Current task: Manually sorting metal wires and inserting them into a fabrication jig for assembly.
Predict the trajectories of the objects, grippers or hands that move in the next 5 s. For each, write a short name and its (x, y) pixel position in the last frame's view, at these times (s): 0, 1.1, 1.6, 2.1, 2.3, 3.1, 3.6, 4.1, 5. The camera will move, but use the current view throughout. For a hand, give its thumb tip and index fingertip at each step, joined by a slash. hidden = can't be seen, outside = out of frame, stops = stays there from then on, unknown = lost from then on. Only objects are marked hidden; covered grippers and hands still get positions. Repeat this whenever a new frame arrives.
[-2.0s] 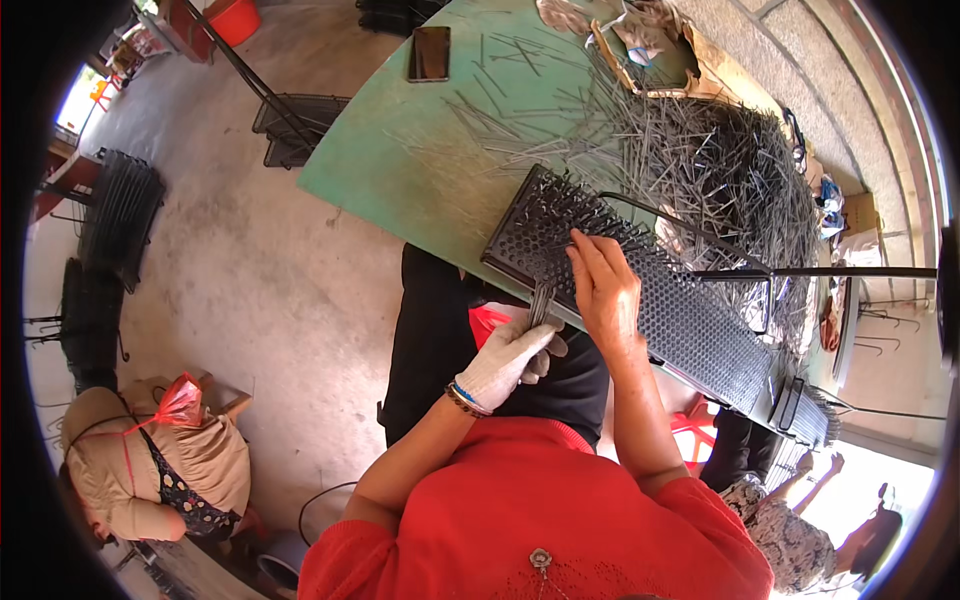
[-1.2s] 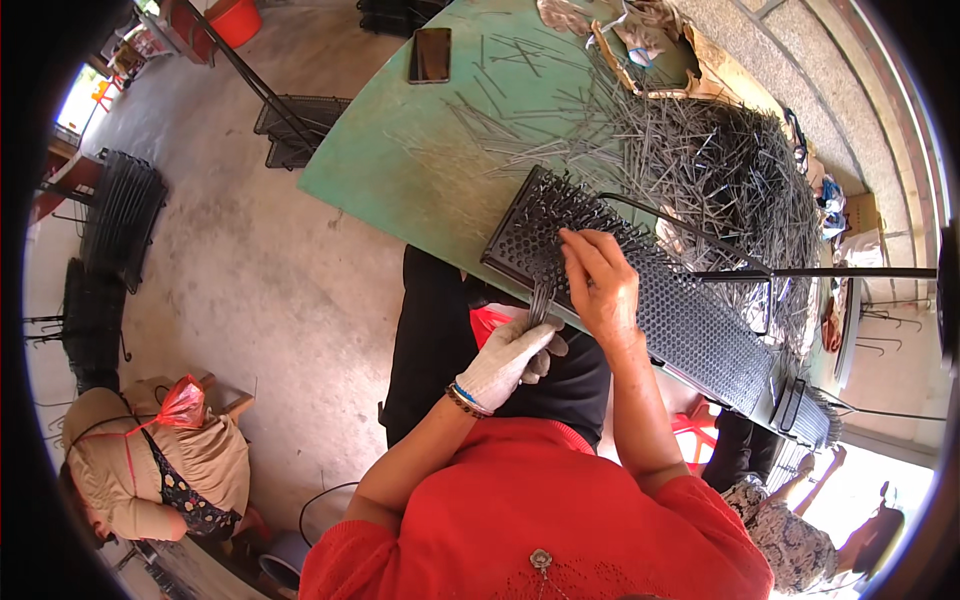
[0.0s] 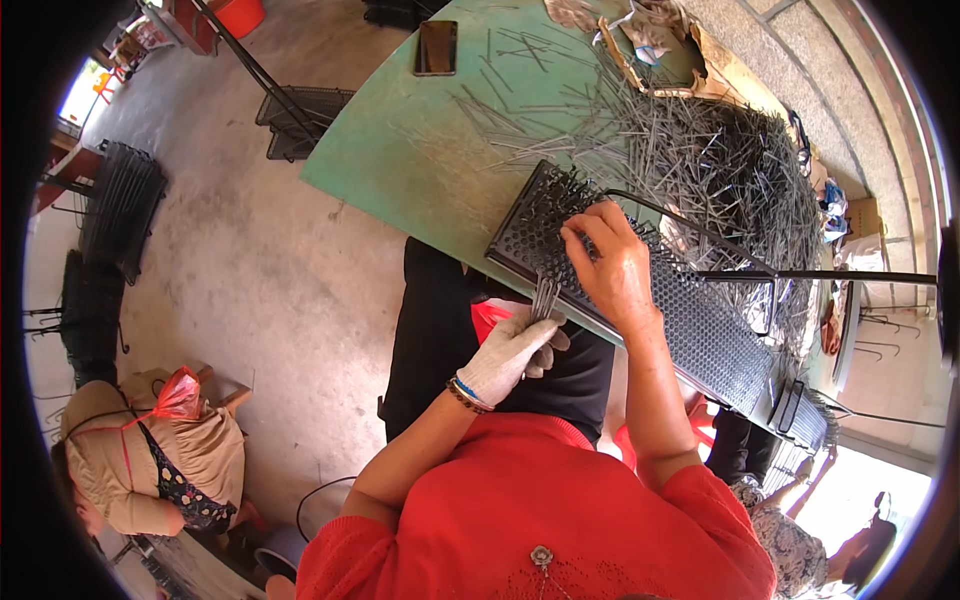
small bundle of metal wires: (545, 297) (554, 298) (562, 304) (565, 306) (564, 308) (576, 307) (567, 308) (563, 310) (514, 286)
left hand: (550, 323)/(562, 324) (566, 325)/(572, 329) (567, 327)/(572, 332) (574, 334)/(580, 334) (572, 334)/(579, 333) (578, 325)/(585, 330) (567, 329)/(574, 331) (567, 330)/(571, 330) (526, 307)/(534, 309)
right hand: (570, 233)/(575, 225) (602, 277)/(597, 271) (645, 232)/(652, 219) (610, 238)/(615, 221) (608, 238)/(613, 223) (631, 233)/(649, 211) (613, 240)/(627, 224) (613, 245)/(624, 230) (565, 264)/(561, 261)

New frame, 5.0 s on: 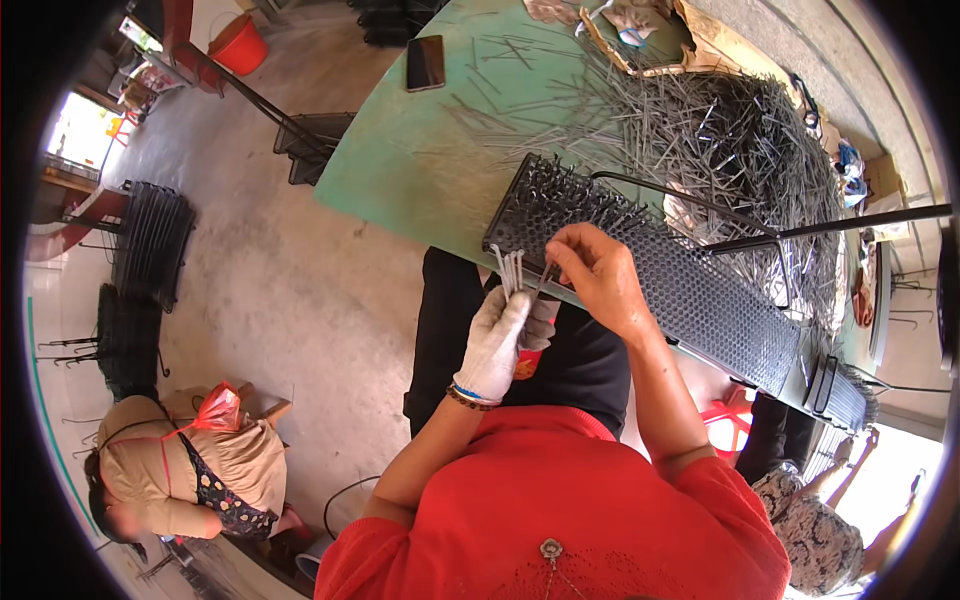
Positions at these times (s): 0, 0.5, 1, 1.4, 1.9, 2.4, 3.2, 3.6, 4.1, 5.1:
right hand: (555, 249)/(553, 247) (534, 189)/(539, 181) (516, 201)/(519, 193) (512, 230)/(517, 216) (538, 188)/(540, 179) (529, 194)/(531, 182) (539, 227)/(541, 221) (562, 190)/(567, 183) (543, 208)/(546, 194) (553, 217)/(553, 207)

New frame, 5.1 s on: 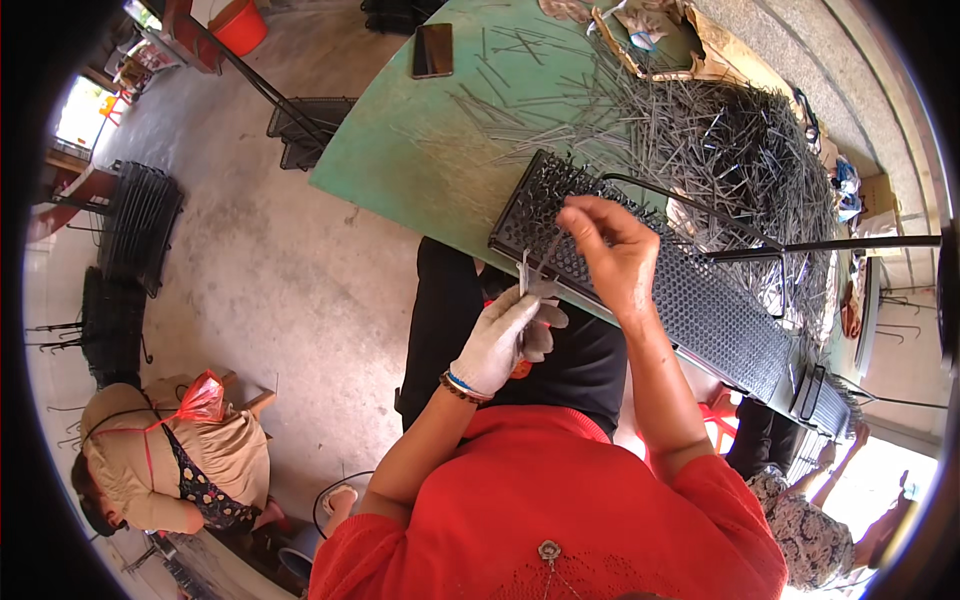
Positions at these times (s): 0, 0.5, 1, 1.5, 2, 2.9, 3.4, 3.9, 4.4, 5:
small bundle of metal wires: (525, 277) (528, 280) (532, 273) (541, 276) (522, 272) (501, 268) (534, 271) (523, 266) (478, 256) (490, 256)
left hand: (530, 296)/(550, 293) (528, 299)/(541, 306) (529, 296)/(545, 300) (538, 301)/(553, 304) (519, 293)/(536, 296) (504, 292)/(525, 292) (526, 304)/(542, 308) (519, 295)/(530, 301) (484, 282)/(502, 283) (493, 285)/(509, 288)
right hand: (566, 217)/(566, 207) (568, 205)/(574, 193) (546, 234)/(554, 218) (545, 243)/(543, 241) (526, 243)/(524, 235) (526, 359)/(515, 337) (535, 286)/(537, 281) (537, 281)/(536, 273) (553, 217)/(556, 205) (549, 201)/(551, 187)

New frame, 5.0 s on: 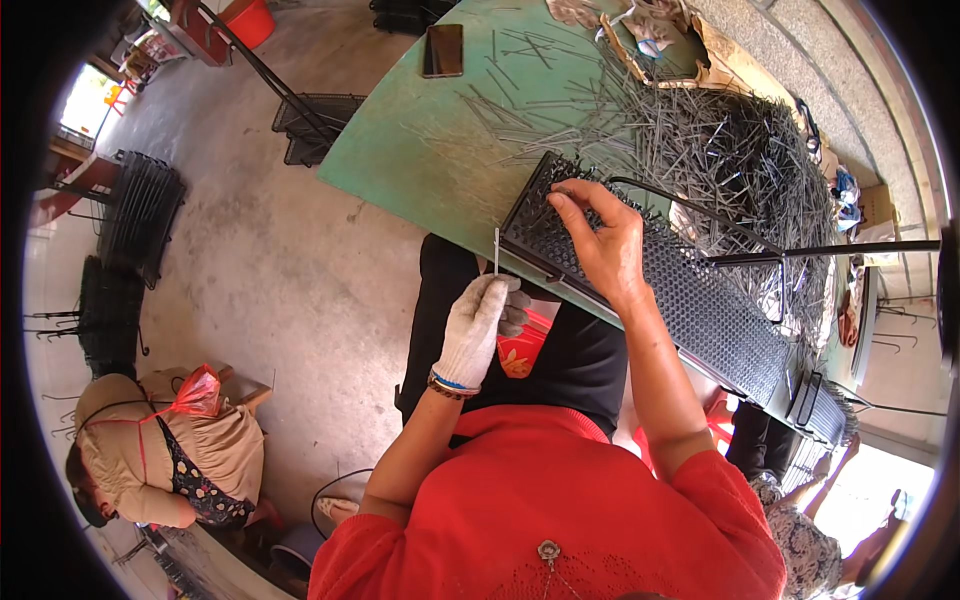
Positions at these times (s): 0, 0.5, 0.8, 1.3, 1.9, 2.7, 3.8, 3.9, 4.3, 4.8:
black perforated metal jig: (655, 289) (655, 289) (655, 289) (655, 289) (655, 289) (655, 289) (655, 289) (655, 289) (655, 289) (671, 275)
left hand: (500, 282)/(514, 287) (502, 283)/(516, 286) (503, 283)/(517, 287) (505, 285)/(519, 288) (520, 287)/(524, 277) (498, 207)/(502, 188) (502, 207)/(506, 186) unknown
right hand: (557, 200)/(560, 187) (551, 207)/(552, 194) (541, 218)/(544, 205) (540, 218)/(541, 205) (585, 227)/(589, 210) (554, 223)/(557, 207) (555, 227)/(550, 201) (553, 228)/(548, 202) (584, 243)/(584, 221) (701, 319)/(713, 306)

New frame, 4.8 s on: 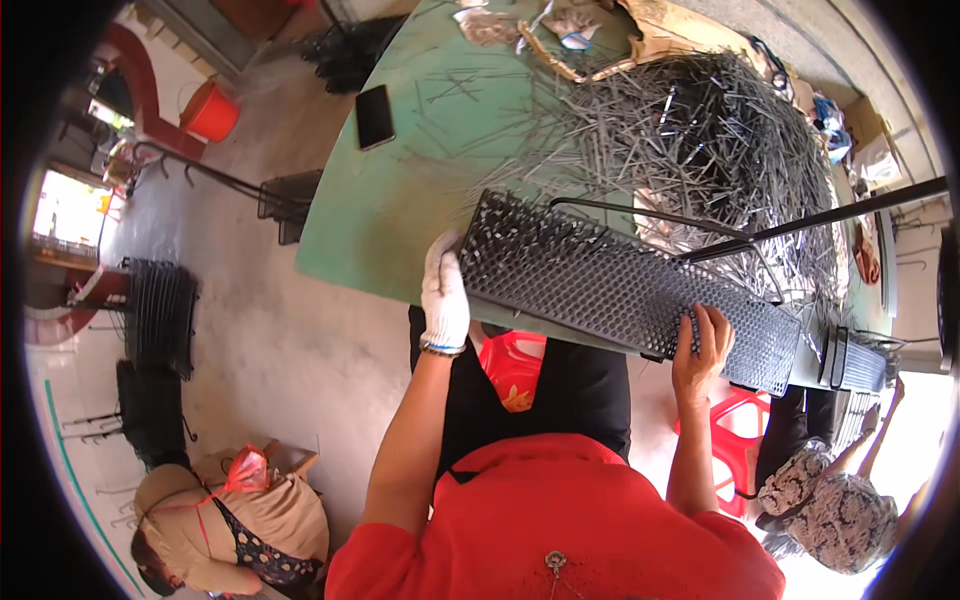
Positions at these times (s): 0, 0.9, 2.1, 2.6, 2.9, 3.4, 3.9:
black perforated metal jig: (630, 294) (641, 315) stops
left hand: (451, 253)/(455, 234) (651, 130)/(604, 85) (607, 118)/(603, 110) (593, 157)/(570, 107) (567, 144)/(554, 112) (596, 104)/(582, 85) (634, 137)/(605, 113)
right hand: (688, 321)/(698, 305) (678, 343)/(686, 331) (680, 342)/(686, 331) (680, 333)/(686, 322) stops

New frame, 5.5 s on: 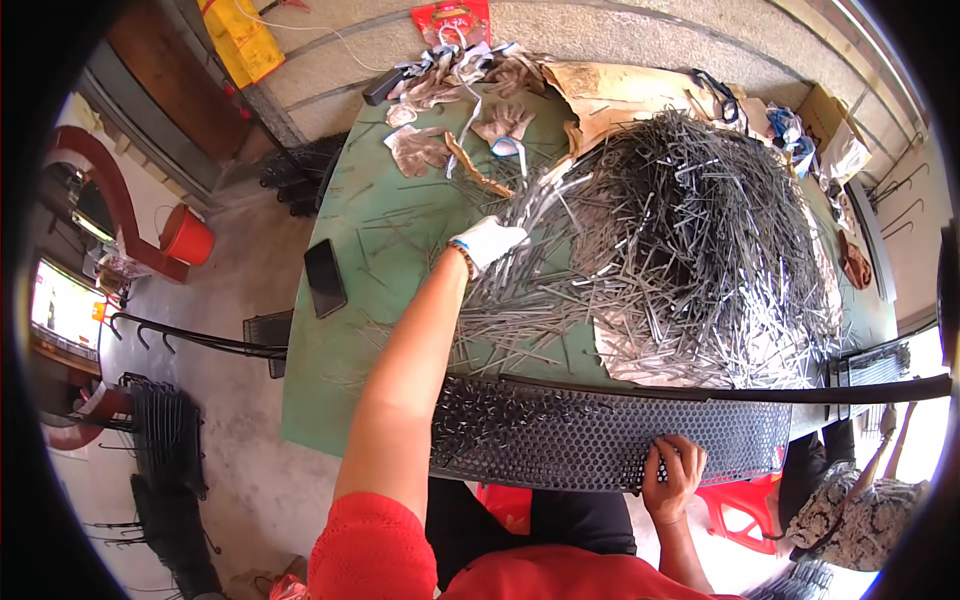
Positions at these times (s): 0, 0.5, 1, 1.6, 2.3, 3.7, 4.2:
large handful of metal wires: (525, 214) (522, 209) (523, 209) (520, 219) (505, 214) (493, 191) (476, 221)
left hand: (528, 242)/(517, 243) (542, 233)/(533, 216) (545, 240)/(537, 231) (539, 244)/(539, 227) (528, 223)/(531, 225) (502, 221)/(491, 204) (488, 259)/(456, 217)
right hand: (659, 453)/(662, 444) (664, 454)/(665, 446) (666, 457)/(667, 448) (664, 458)/(665, 450) (666, 458)/(666, 449) (657, 451)/(663, 442) (477, 343)/(532, 290)

